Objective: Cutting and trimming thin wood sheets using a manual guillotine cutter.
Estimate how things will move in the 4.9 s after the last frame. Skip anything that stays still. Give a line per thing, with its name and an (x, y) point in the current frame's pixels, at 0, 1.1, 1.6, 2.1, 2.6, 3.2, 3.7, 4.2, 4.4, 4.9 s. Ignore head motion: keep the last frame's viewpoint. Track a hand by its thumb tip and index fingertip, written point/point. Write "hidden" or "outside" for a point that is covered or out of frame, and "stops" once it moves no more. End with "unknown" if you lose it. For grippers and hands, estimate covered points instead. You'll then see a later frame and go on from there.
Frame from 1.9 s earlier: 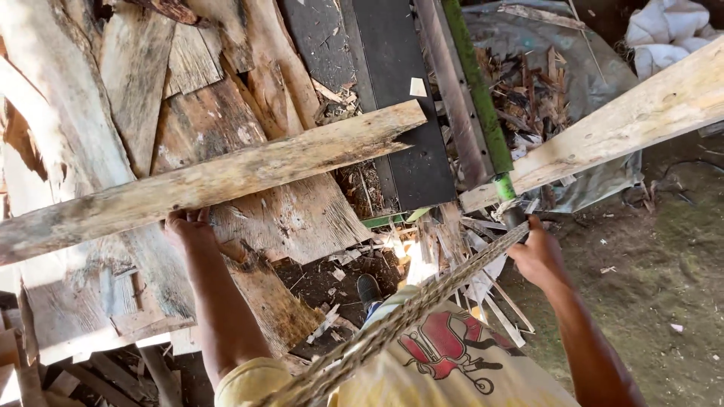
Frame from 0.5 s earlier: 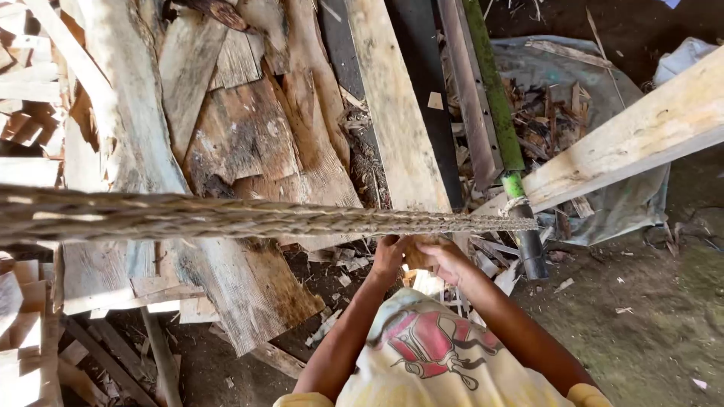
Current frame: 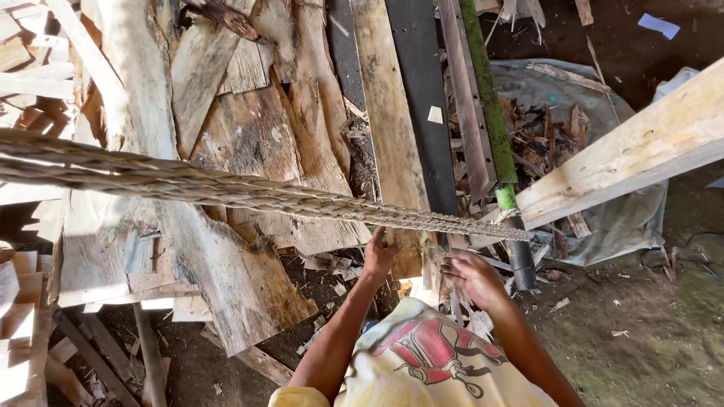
long straight wood strip: (390, 130) (423, 107) (421, 113) (418, 117) (393, 115) (186, 202) outside hidden hidden hidden
long curved-edge wood sheet: (147, 136) (147, 136) (147, 136) (147, 136) (147, 136) (147, 136) (147, 136) (52, 221) (60, 202) (146, 181)
green guillotine blade arm with handle: (481, 102) (471, 104) (464, 116) (457, 126) (455, 114) (457, 92) (452, 72) (466, 91) (467, 62) (457, 66)
left hand: (399, 246)/(384, 225) (425, 219)/(412, 197) (422, 204)/(409, 186) (423, 207)/(406, 184) (391, 258)/(390, 248) (282, 288)/(278, 282) outside (192, 303)/(188, 303) (192, 281)/(191, 280) (255, 262)/(260, 271)
right hand: (455, 261)/(451, 253) (496, 263)/(506, 234) (484, 265)/(498, 239) (473, 271)/(484, 254) (477, 266)/(489, 249) (480, 238)/(489, 223) (496, 238)/(501, 220) (511, 245)/(515, 228) (512, 254)/(507, 238) (502, 266)/(501, 251)

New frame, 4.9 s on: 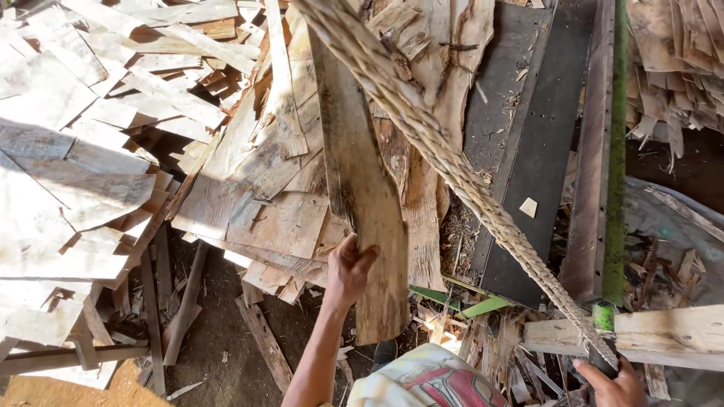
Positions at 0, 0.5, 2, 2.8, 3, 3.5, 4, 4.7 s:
long curved-edge wood sheet: (351, 147) (479, 161) (513, 212) (523, 210) (527, 211) (521, 219) (525, 227) (520, 232)
green guillotine blade arm with handle: (605, 164) (616, 185) (619, 238) (616, 204) (617, 200) (608, 204) (604, 203) (586, 215)
left hand: (372, 247)/(372, 257) (477, 288)/(474, 285) (486, 250)/(489, 252) (502, 267)/(498, 253) (500, 277)/(496, 260) (494, 268)/(492, 254) (502, 285)/(496, 272) (506, 283)/(499, 269)
right hand: (580, 371)/(583, 355) (580, 368)/(588, 366) (565, 386)/(575, 377) (591, 363)/(607, 342) (593, 360)/(609, 332) (589, 372)/(606, 333) (579, 359)/(605, 337) (563, 362)/(578, 352)

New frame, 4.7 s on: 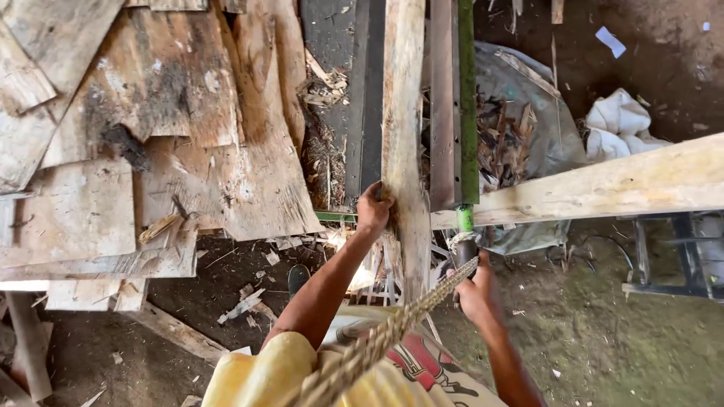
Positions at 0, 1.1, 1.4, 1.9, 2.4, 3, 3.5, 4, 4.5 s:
long curved-edge wood sheet: (402, 130) (395, 132) (343, 112) (296, 101) (181, 122) (224, 115) (167, 136) (196, 150) (181, 178)
green guillotine blade arm with handle: (462, 107) (485, 137) (484, 144) (493, 119) (493, 119) (538, 117) (460, 107) (489, 56) (469, 38)
left hand: (393, 196)/(386, 182) (396, 168)/(389, 161) (363, 166)/(355, 149) (340, 180)/(337, 178) (268, 149)/(270, 150) (341, 144)/(333, 147) (322, 150)/(314, 150) (297, 237)/(295, 231) (313, 268)/(301, 251)
right hand: (451, 271)/(463, 257) (463, 276)/(482, 252) (464, 282)/(475, 257) (438, 289)/(440, 279) (498, 227)/(503, 209) (506, 279)/(530, 240) (438, 270)/(452, 256) (453, 267)/(462, 261) (451, 257)/(462, 242)

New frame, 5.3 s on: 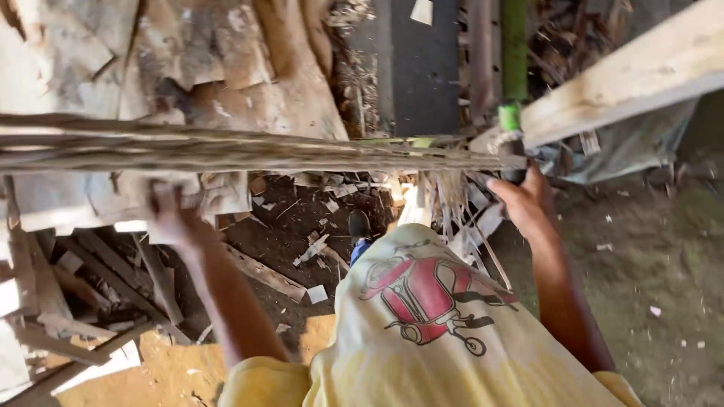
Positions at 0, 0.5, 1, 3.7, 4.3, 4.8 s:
green guillotine blade arm with handle: (507, 57) (483, 57) (498, 31) hidden hidden hidden
left hand: (159, 183)/(142, 177) (344, 184)/(340, 173) (517, 262)/(527, 241) unknown
right hand: (493, 180)/(504, 159) (476, 180)/(483, 170) (476, 234)/(477, 203) (408, 158)/(410, 155) (405, 129)/(404, 132) (471, 80)/(467, 90)

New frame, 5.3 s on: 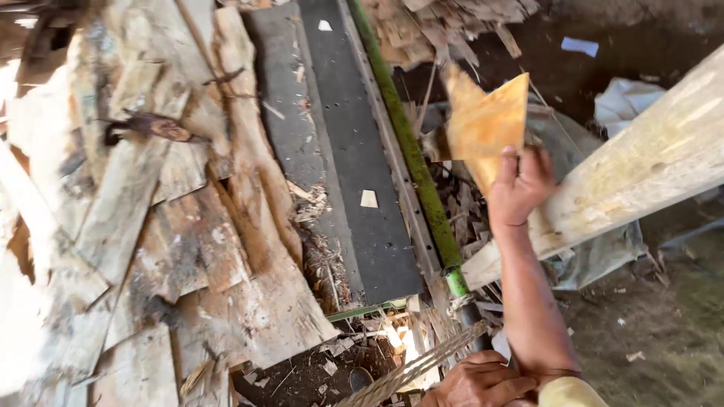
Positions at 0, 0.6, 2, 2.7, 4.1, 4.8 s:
green guillotine blade arm with handle: hidden (393, 118) (393, 118) (393, 118) (393, 118) (416, 172)
short orange wood piece with forked end: (486, 122) (214, 234) (284, 258) (374, 174) (336, 220) (341, 209)
tapered wood strip with pointed tip: (462, 88) (361, 191) (389, 193) (277, 250) (162, 281) (162, 281)
right hand: (508, 149)/(511, 152) (285, 295)/(274, 279) (354, 279)/(335, 216) (407, 178)/(411, 169) (495, 268)/(495, 257) (462, 342)/(462, 313)

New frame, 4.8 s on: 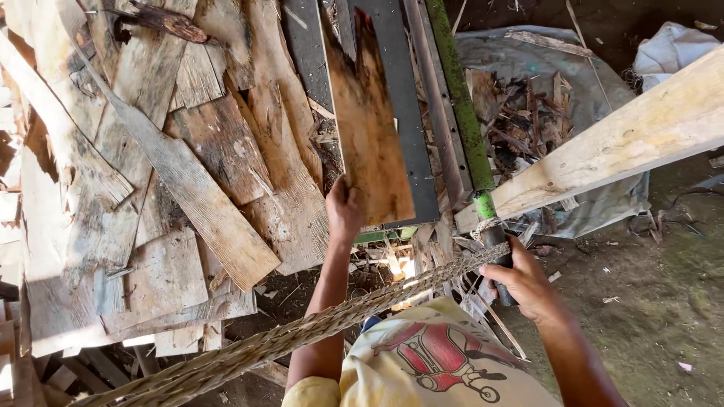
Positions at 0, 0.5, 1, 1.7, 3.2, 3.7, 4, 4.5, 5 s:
green guillotine blade arm with handle: (458, 102) (451, 106) (446, 101) (434, 119) (448, 93) (437, 112) (442, 102) (410, 72) (413, 78)
short orange wood piece with forked end: (371, 136) (398, 125) (395, 128) (367, 160) (369, 151) (368, 153) (357, 159) (225, 226) hidden
left hand: (354, 189)/(361, 187) (389, 168)/(369, 147) (391, 169)/(371, 152) (344, 196)/(338, 176) (332, 148)/(330, 133) (330, 147)/(331, 126) (317, 182)/(312, 178) (216, 273)/(218, 271) (137, 270)/(123, 282)
right hand: (481, 269)/(483, 244) (479, 268)/(491, 234) (483, 259)/(498, 231) (477, 276)/(484, 252) (493, 247)/(505, 218) (467, 258)/(484, 240) (479, 251)/(492, 239) (472, 244)/(493, 227) (466, 243)/(486, 231)

